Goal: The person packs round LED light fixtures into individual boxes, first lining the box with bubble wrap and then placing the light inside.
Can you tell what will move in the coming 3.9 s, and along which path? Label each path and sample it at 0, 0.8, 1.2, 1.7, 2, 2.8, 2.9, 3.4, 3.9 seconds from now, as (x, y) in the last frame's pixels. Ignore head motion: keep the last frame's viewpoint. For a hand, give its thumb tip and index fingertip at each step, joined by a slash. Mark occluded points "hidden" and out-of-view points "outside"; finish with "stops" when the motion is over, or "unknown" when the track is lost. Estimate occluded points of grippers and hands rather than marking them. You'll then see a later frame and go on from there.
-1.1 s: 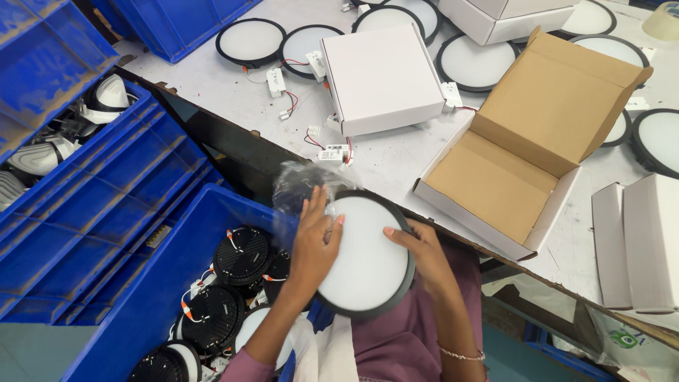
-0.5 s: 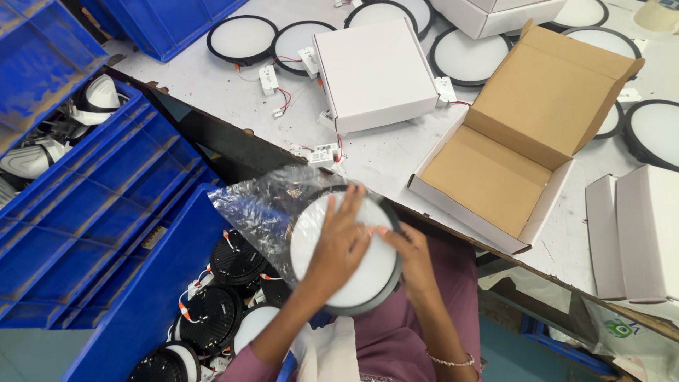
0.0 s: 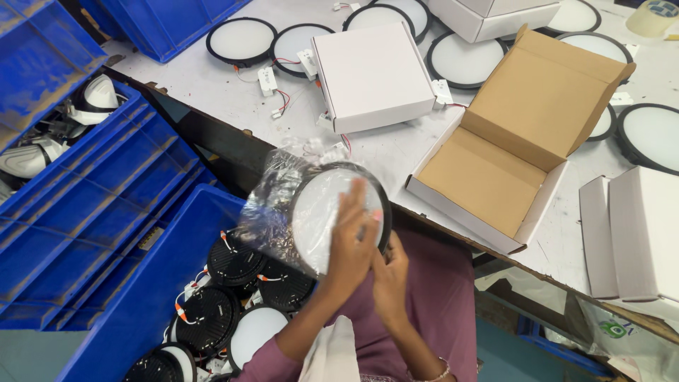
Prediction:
round black-rimmed LED light: (339, 220) (326, 207) (303, 205) (236, 195) (259, 200) (363, 82) (372, 86) (380, 111) (535, 122)
clear plastic wrap bag: (302, 212) (333, 224) (321, 208) (252, 202) (263, 205) (359, 86) (368, 90) (378, 113) (533, 129)
small white LED driver with wires: (333, 154) (333, 154) (333, 154) (333, 154) (333, 154) (333, 154) (333, 154) (276, 177) (473, 230)
left hand: (383, 224)/(378, 231) (295, 232)/(303, 215) (277, 243)/(285, 215) (222, 240)/(226, 208) (236, 243)/(245, 211) (320, 146)/(318, 126) (318, 156)/(310, 138) (311, 163)/(289, 147) (454, 232)/(456, 194)
right hand: (376, 244)/(377, 228) (355, 253)/(361, 227) (365, 217)/(371, 198) (361, 245)/(358, 208) (282, 251)/(299, 196) (405, 115)/(387, 102) (411, 115)/(391, 102) (421, 136)/(410, 122) (530, 152)/(549, 152)

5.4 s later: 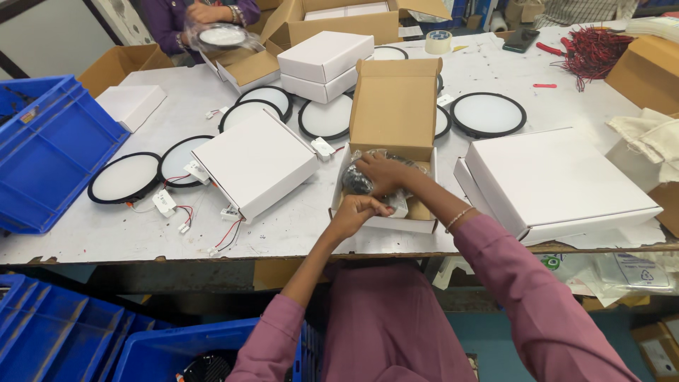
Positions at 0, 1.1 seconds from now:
small white LED driver with wires: (396, 206) (434, 188)
left hand: (381, 208)/(387, 212) (375, 182)/(369, 182)
right hand: (370, 200)/(360, 169) (390, 209)/(392, 189)

